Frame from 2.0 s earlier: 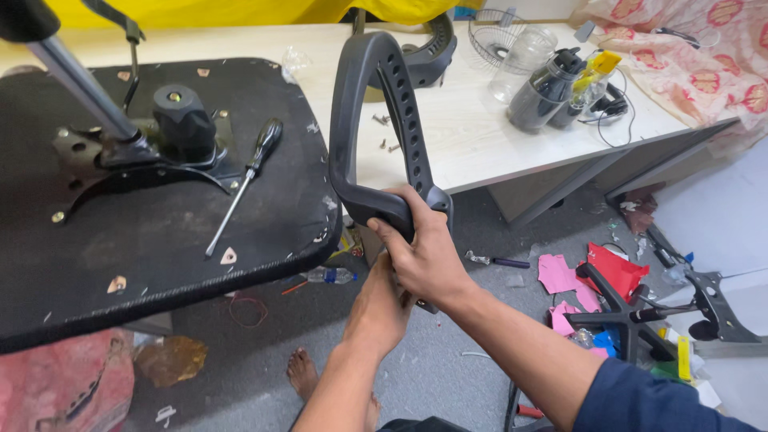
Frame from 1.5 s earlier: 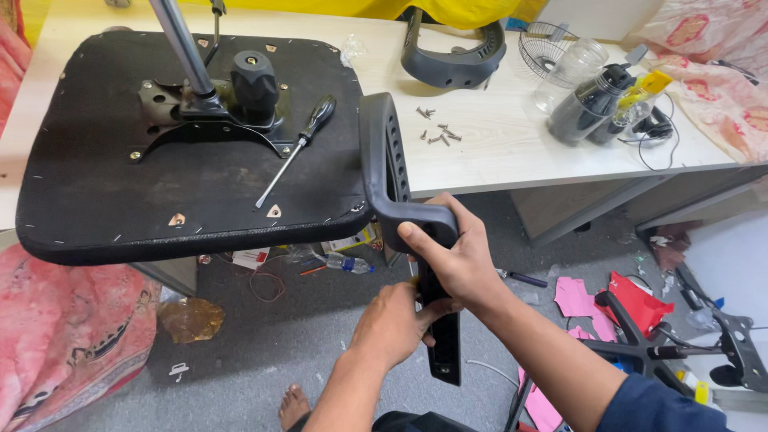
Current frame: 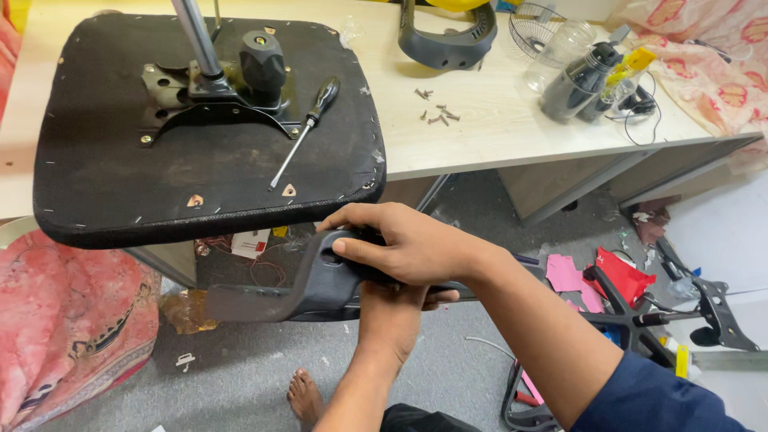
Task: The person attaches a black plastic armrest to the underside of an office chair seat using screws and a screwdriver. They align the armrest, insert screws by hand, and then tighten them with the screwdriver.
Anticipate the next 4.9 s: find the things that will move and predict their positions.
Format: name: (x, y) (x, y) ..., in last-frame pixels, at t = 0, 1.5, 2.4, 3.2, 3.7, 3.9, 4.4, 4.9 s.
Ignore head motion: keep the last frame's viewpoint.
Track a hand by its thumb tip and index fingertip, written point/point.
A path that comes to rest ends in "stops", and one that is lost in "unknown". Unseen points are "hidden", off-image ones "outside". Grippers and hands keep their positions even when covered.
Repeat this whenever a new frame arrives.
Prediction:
black plastic armrest: (330, 282) (267, 226) (270, 220) (279, 216) (281, 217) (278, 215) (279, 217) (282, 221)
left hand: (431, 258)/(435, 259) (281, 197)/(297, 215) (274, 199)/(298, 232) (267, 193)/(300, 229) (262, 196)/(299, 228) (256, 200)/(297, 228) (252, 211)/(291, 254) (235, 204)/(256, 238)
right hand: (336, 250)/(323, 232) (359, 227)/(372, 178) (372, 211)/(375, 175) (381, 210)/(381, 174) (379, 213)/(374, 176) (380, 213)/(374, 176) (380, 213)/(374, 176) (383, 208)/(383, 171)

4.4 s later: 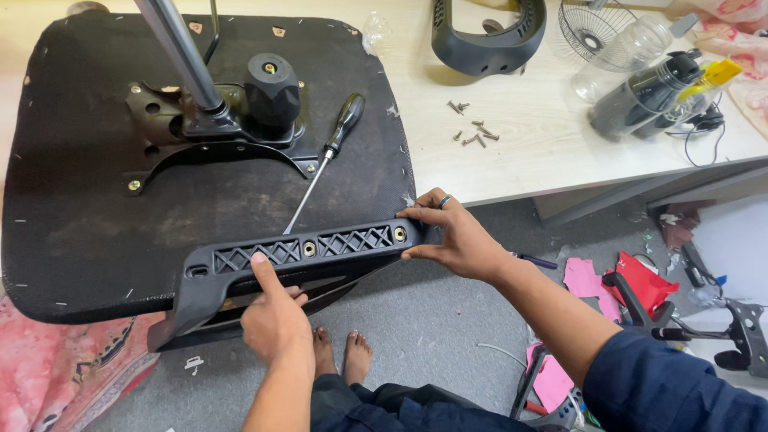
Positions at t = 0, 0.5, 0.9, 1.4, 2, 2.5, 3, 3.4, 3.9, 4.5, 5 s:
left hand: (257, 257)/(302, 298) (238, 249)/(262, 274) (234, 243)/(265, 260) (238, 245)/(255, 274) (236, 239)/(247, 271) (241, 242)/(249, 268) (241, 251)/(238, 284) (240, 249)/(242, 291) (316, 247)/(275, 287) (371, 204)/(365, 196) (379, 199)/(370, 194)
right hand: (405, 262)/(399, 215) (409, 256)/(410, 210) (406, 254)/(404, 215) (406, 249)/(403, 209) (408, 249)/(406, 212) (413, 254)/(409, 209) (415, 259)/(410, 219) (412, 255)/(407, 214) (410, 257)/(407, 216) (405, 261)/(402, 214) (470, 172)/(466, 161)

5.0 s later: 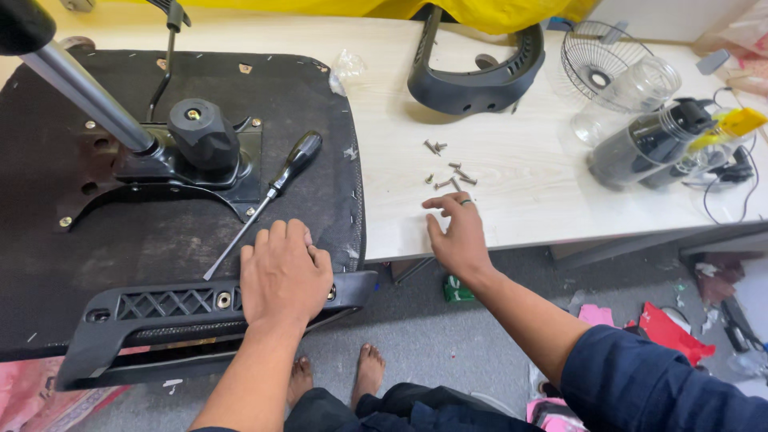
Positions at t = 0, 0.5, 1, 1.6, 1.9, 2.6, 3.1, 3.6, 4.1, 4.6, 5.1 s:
black plastic armrest: (214, 319) (212, 322) (211, 322) (215, 324) (216, 325) (210, 324) (207, 325) (204, 321) (192, 316) (191, 320) (195, 324)
bunch of metal screws: (449, 169) (437, 162) (421, 169) (400, 177) (386, 183) (390, 194) stops
metal screw: hidden hidden hidden hidden hidden hidden (391, 203) (379, 216) (326, 276) (312, 292) (311, 292)
left hand: (312, 248)/(304, 243) (310, 246)/(301, 247) (308, 248)/(298, 247) (308, 248)/(299, 249) (309, 248)/(300, 249) (306, 246)/(299, 246) (299, 250)/(299, 244) (291, 279)/(303, 265) (296, 272)/(306, 267) (294, 278)/(303, 271) (297, 265)/(305, 271)
right hand: (428, 219)/(426, 207) (427, 177)/(450, 142) (414, 175)/(412, 153) (391, 203)/(378, 180) (391, 204)/(372, 190) (396, 219)/(393, 205) (390, 216)/(390, 212) (381, 216)/(381, 212) (340, 276)/(333, 269) (322, 298)/(318, 287) (318, 302)/(316, 291)

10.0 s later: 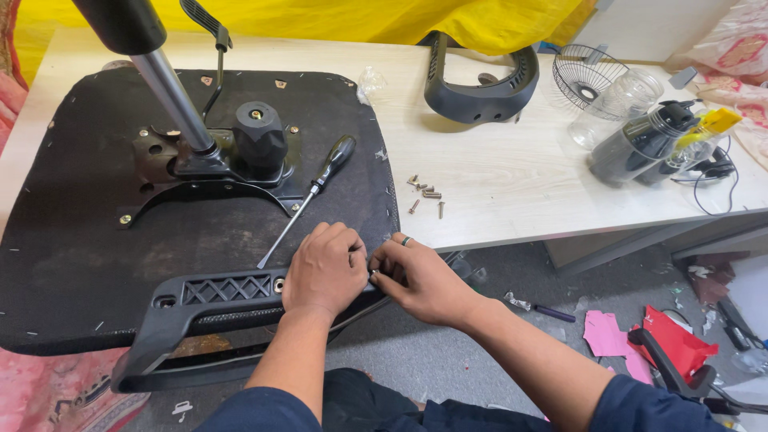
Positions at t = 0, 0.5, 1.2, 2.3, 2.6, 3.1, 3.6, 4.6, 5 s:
metal screw: (414, 206) (414, 206) (414, 206) (414, 206) (414, 206) (414, 206) (414, 206) (406, 215) (397, 206)
right hand: (376, 280)/(376, 269) (375, 280)/(377, 269) (374, 280)/(378, 271) (373, 281)/(377, 272) (377, 282)/(378, 271) (377, 281)/(379, 270) (396, 249)/(391, 255) (408, 221)/(409, 220) (398, 212)/(399, 209)

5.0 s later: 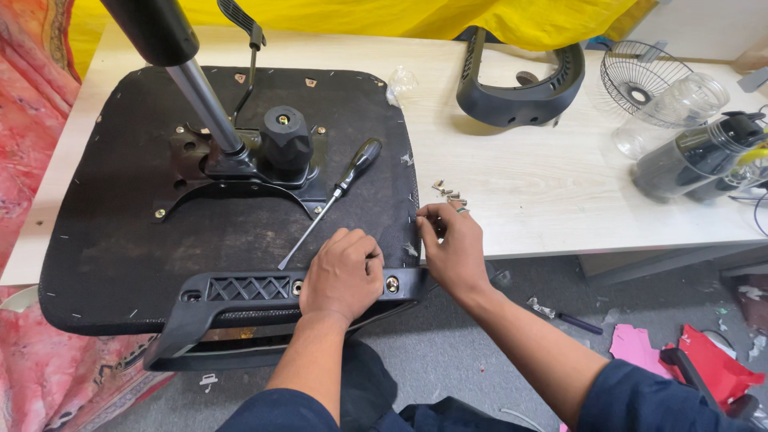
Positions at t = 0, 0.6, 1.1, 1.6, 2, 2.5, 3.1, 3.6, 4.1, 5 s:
metal screw: (419, 216) (371, 237) (372, 239) (377, 233) (352, 241) (241, 277) (194, 291) (199, 292) (178, 294) (194, 291)
left hand: (371, 257)/(373, 263) (361, 247)/(364, 254) (246, 280)/(236, 270) (234, 293)/(204, 269) (231, 293)/(207, 271) (206, 296)/(210, 268) (207, 296)/(208, 267) (228, 330)/(211, 264) (227, 344)/(216, 260) (224, 346)/(214, 261)
right hand: (420, 221)/(421, 218) (372, 241)/(376, 237) (370, 242)/(375, 238) (373, 238)/(379, 234) (348, 245)/(351, 242) (247, 273)/(248, 265) (209, 290)/(209, 280) (211, 292)/(212, 280) (191, 299)/(193, 283) (203, 295)/(204, 280)

